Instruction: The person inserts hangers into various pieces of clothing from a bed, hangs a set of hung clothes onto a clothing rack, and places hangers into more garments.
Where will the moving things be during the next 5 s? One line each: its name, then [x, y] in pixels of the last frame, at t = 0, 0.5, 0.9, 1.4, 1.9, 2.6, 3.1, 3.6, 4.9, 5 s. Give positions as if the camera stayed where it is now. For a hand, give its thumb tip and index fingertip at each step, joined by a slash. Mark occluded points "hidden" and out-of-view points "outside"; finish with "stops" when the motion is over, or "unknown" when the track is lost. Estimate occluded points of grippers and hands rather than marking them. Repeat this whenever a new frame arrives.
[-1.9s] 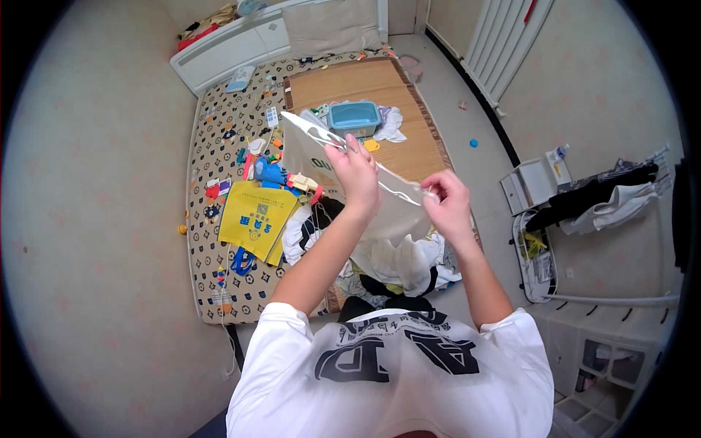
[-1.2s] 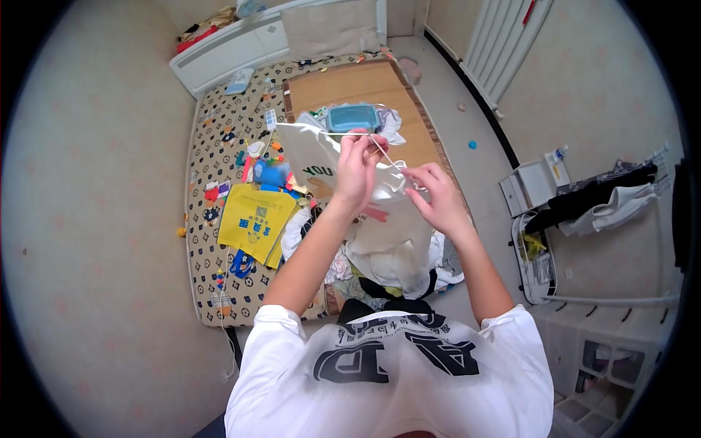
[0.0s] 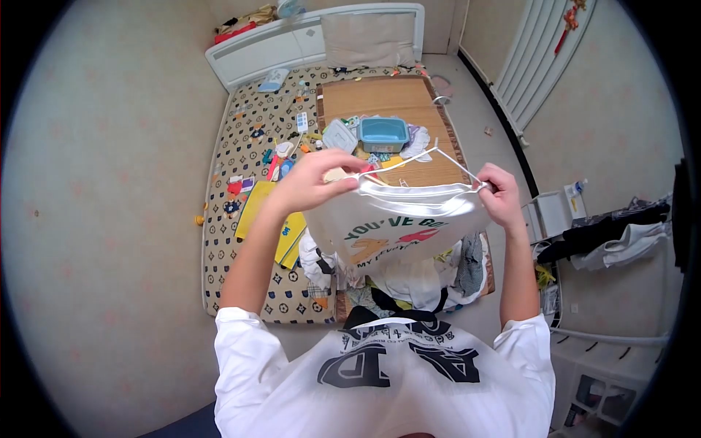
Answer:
white T-shirt with rabbit print: [396, 232] [384, 222] [381, 212] [371, 220] [360, 234] [371, 239] [358, 240] [343, 244] [228, 345] [229, 345]
white wire hanger: [435, 152] [371, 143] [338, 134] [354, 145] [352, 148] [384, 153] [372, 168] [360, 150] [139, 311] [149, 300]
left hand: [355, 175]/[363, 166] [347, 153]/[349, 156] [317, 151]/[316, 150] [330, 163]/[330, 159] [326, 169]/[324, 166] [302, 200]/[298, 195] [278, 192]/[277, 187] [275, 202]/[277, 196] [130, 352]/[128, 349] [136, 338]/[134, 335]
right hand: [482, 187]/[479, 187] [480, 197]/[480, 196] [496, 197]/[498, 203] [450, 180]/[443, 178] [433, 183]/[430, 173] [429, 190]/[435, 187] [420, 199]/[431, 199] [402, 195]/[407, 192] [285, 341]/[281, 340] [279, 342]/[275, 340]

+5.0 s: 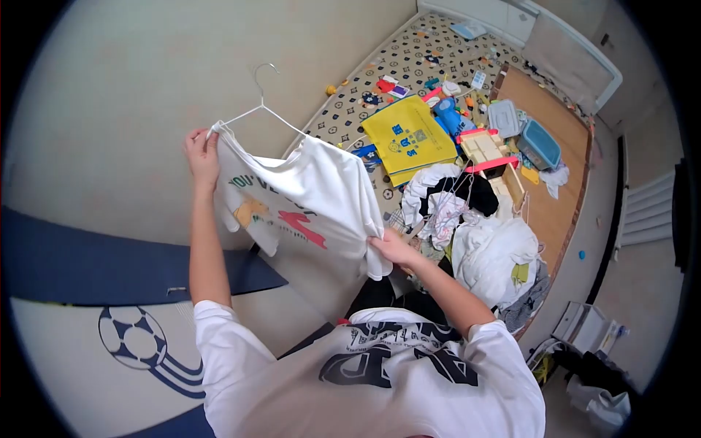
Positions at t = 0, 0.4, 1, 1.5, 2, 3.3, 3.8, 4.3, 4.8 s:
white T-shirt with rabbit print: [301, 208] [333, 196] [359, 180] [351, 173] stops
white wire hanger: [263, 107] [355, 120] [391, 136] stops
light blue hanger: hidden [444, 204] [444, 204] [442, 207] [480, 224] [493, 243] [512, 209] [535, 158] [519, 157]
gray checked dress with white sleeves: [528, 300] [528, 300] [528, 300] [528, 300] [528, 300] [540, 289] [532, 245] [540, 211] [526, 212]
left hand: [215, 134]/[214, 131] [322, 114]/[320, 112] [373, 125]/[372, 121] [410, 179]/[414, 173] [488, 225]/[491, 212] [497, 234]/[498, 235] [539, 216]/[540, 224] [541, 189]/[547, 191] [523, 195]/[534, 180]
right hand: [367, 240]/[361, 236] [379, 210]/[378, 209] [419, 205]/[420, 206] [454, 213]/[454, 218] [487, 241]/[486, 242] [536, 288]/[541, 291] [541, 282]/[541, 276] [562, 240]/[577, 228] [570, 204]/[571, 197]

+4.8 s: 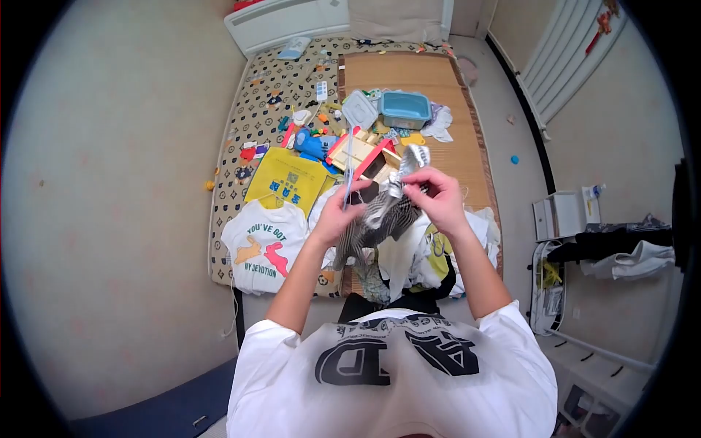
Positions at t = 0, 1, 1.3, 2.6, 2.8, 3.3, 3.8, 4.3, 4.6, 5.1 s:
light blue hanger: [349, 170] [338, 173] [313, 189] [411, 172] [425, 171] [463, 196] [407, 185] [318, 224] [283, 239] [233, 291]
gray checked dress with white sleeves: [381, 217] [373, 228] [372, 230] [406, 235] [421, 235] [428, 227] [392, 226] [311, 239] [282, 256] [237, 298]
left hand: [364, 209]/[368, 186] [351, 195]/[355, 196] [321, 194]/[329, 203] [358, 215]/[362, 216] [407, 237]/[406, 240] [361, 172]/[366, 182] [355, 198]/[352, 183] [286, 252]/[284, 241] [260, 269]/[255, 258] [211, 308]/[209, 301]
right hand: [407, 190]/[405, 181] [409, 219]/[406, 216] [422, 189]/[426, 193] [464, 196]/[464, 190] [474, 199]/[475, 192] [506, 218]/[507, 213] [456, 204]/[457, 203] [358, 222]/[359, 218] [327, 232]/[326, 228] [276, 299]/[273, 295]

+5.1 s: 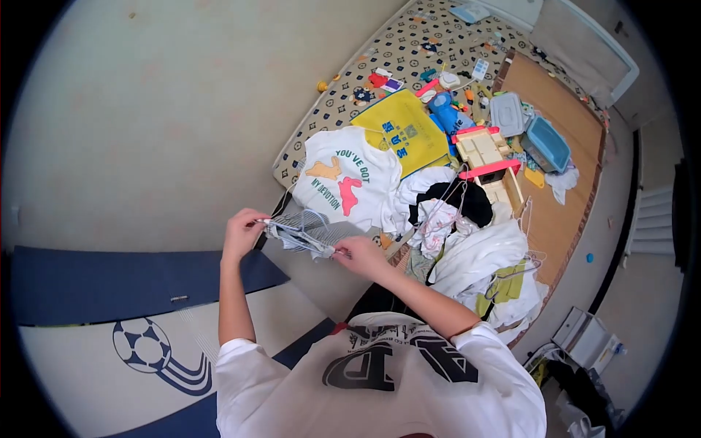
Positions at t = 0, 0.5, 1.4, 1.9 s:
light blue hanger: [303, 230] [349, 141] [385, 126] [395, 131]
gray checked dress with white sleeves: [300, 234] [329, 173] [368, 163] [372, 167]
left hand: [264, 224]/[267, 217] [323, 146]/[323, 140] [368, 139]/[367, 131] [429, 225]/[433, 219]
right hand: [339, 257]/[338, 250] [364, 174]/[364, 172] [424, 189]/[429, 185] [448, 222]/[450, 226]

